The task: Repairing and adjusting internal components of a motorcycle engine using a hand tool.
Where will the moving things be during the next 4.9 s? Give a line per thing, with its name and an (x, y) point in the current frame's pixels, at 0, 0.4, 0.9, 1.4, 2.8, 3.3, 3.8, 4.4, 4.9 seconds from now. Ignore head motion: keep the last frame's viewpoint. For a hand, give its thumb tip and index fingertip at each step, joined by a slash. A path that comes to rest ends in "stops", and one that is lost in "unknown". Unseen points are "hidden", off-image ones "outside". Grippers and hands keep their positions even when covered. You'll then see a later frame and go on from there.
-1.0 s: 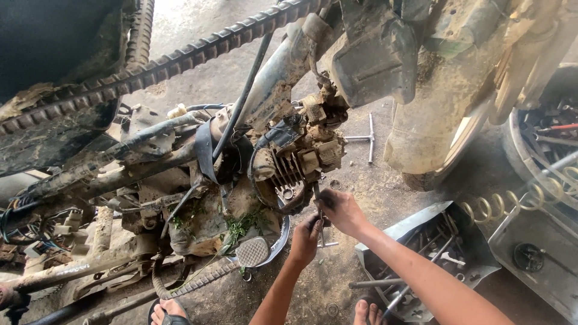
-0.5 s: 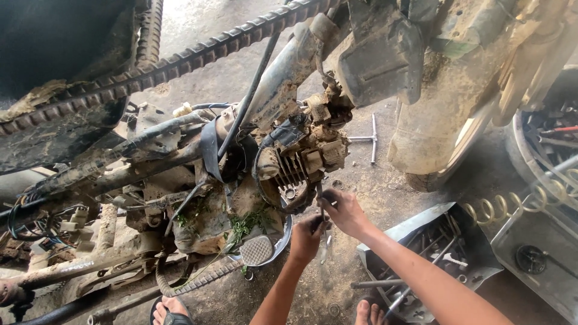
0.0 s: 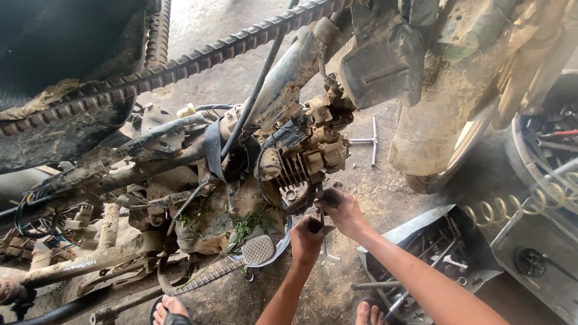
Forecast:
T-handle socket wrench: (322, 224) (321, 225) (322, 261) (319, 282) (314, 295) stops
left hand: (333, 228)/(320, 229) (327, 232)/(322, 234) (328, 263)/(328, 262) (326, 273)/(321, 268) outside outside outside (261, 299)/(270, 283) outside
right hand: (318, 205)/(319, 200) (318, 208)/(319, 206) (318, 185)/(325, 186) (327, 194)/(331, 197) unknown

